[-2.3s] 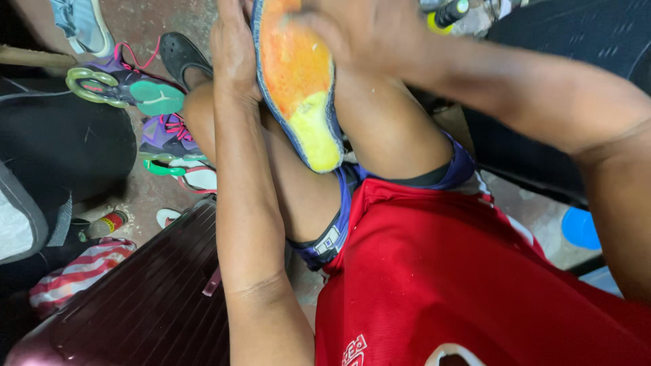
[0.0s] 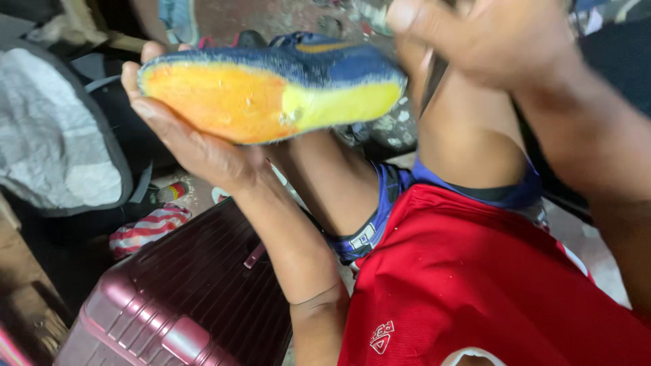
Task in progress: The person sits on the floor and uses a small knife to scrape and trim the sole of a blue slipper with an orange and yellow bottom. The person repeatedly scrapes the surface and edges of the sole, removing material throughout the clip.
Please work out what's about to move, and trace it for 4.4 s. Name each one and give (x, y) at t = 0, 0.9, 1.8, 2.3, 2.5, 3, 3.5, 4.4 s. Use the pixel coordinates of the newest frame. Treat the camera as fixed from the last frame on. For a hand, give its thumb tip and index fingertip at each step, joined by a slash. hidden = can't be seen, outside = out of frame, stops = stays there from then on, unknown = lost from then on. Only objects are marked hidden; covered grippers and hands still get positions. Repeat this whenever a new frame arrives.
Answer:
blue shoe with orange and yellow sole: (270, 94) (254, 37) (242, 45) (257, 40) (259, 34) (265, 24) (267, 30) (274, 23)
metal scraping blade tool: hidden (406, 36) (382, 23) (277, 40) (264, 51) (265, 67) (274, 66) (283, 71)
left hand: (137, 111)/(138, 64) (140, 97)/(138, 55) (149, 124)/(169, 53) (179, 115)/(205, 36) (183, 108)/(209, 30) (191, 103)/(220, 26) stops

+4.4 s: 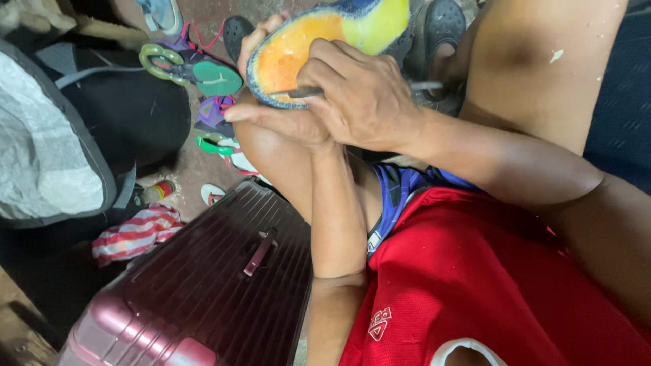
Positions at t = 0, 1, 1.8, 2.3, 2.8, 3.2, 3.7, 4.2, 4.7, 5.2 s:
blue shoe with orange and yellow sole: (321, 39) (302, 51) (303, 55) (307, 58) (304, 58) (308, 49) (313, 50) (277, 79) (309, 76) (374, 115)
metal scraping blade tool: (341, 90) (341, 59) (363, 58) (359, 68) (356, 72) (345, 84) (341, 99) (397, 79) (414, 73) (442, 99)
left hand: (230, 122)/(269, 42) (223, 126)/(267, 48) (211, 134)/(251, 48) (198, 126)/(240, 54) (198, 132)/(243, 63) (209, 128)/(253, 43) (206, 134)/(248, 50) (183, 161)/(168, 121) (224, 155)/(213, 131) (343, 98)/outside
right hand: (306, 93)/(315, 77) (300, 62)/(307, 35) (317, 64)/(322, 45) (317, 73)/(326, 54) (316, 85)/(325, 71) (309, 106)/(309, 90) (308, 111)/(312, 90) (381, 20)/(381, 6) outside (395, 12)/(381, 11)

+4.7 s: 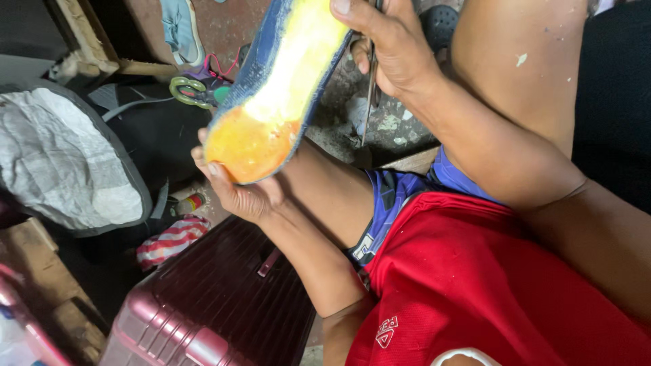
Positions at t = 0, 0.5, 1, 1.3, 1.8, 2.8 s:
blue shoe with orange and yellow sole: (275, 89) (322, 120) (313, 61) (315, 61) (322, 58) (324, 63)
metal scraping blade tool: (371, 73) (389, 96) (372, 33) outside (352, 1) (342, 44)
left hand: (212, 168)/(203, 148) (271, 110)/(243, 20) outside outside outside outside
right hand: (343, 4)/(340, 5) (320, 24)/(315, 24) unknown

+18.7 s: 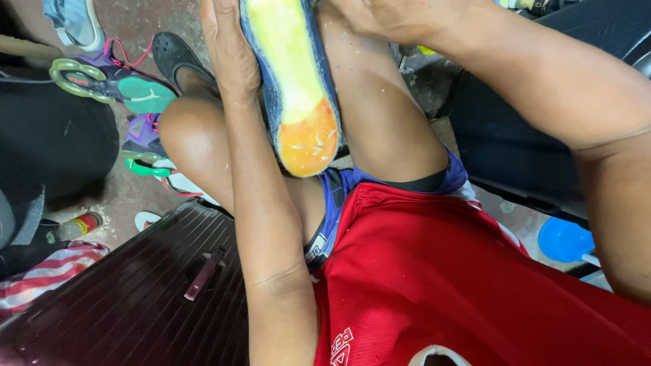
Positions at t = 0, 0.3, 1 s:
metal scraping blade tool: hidden (321, 3) (319, 30)

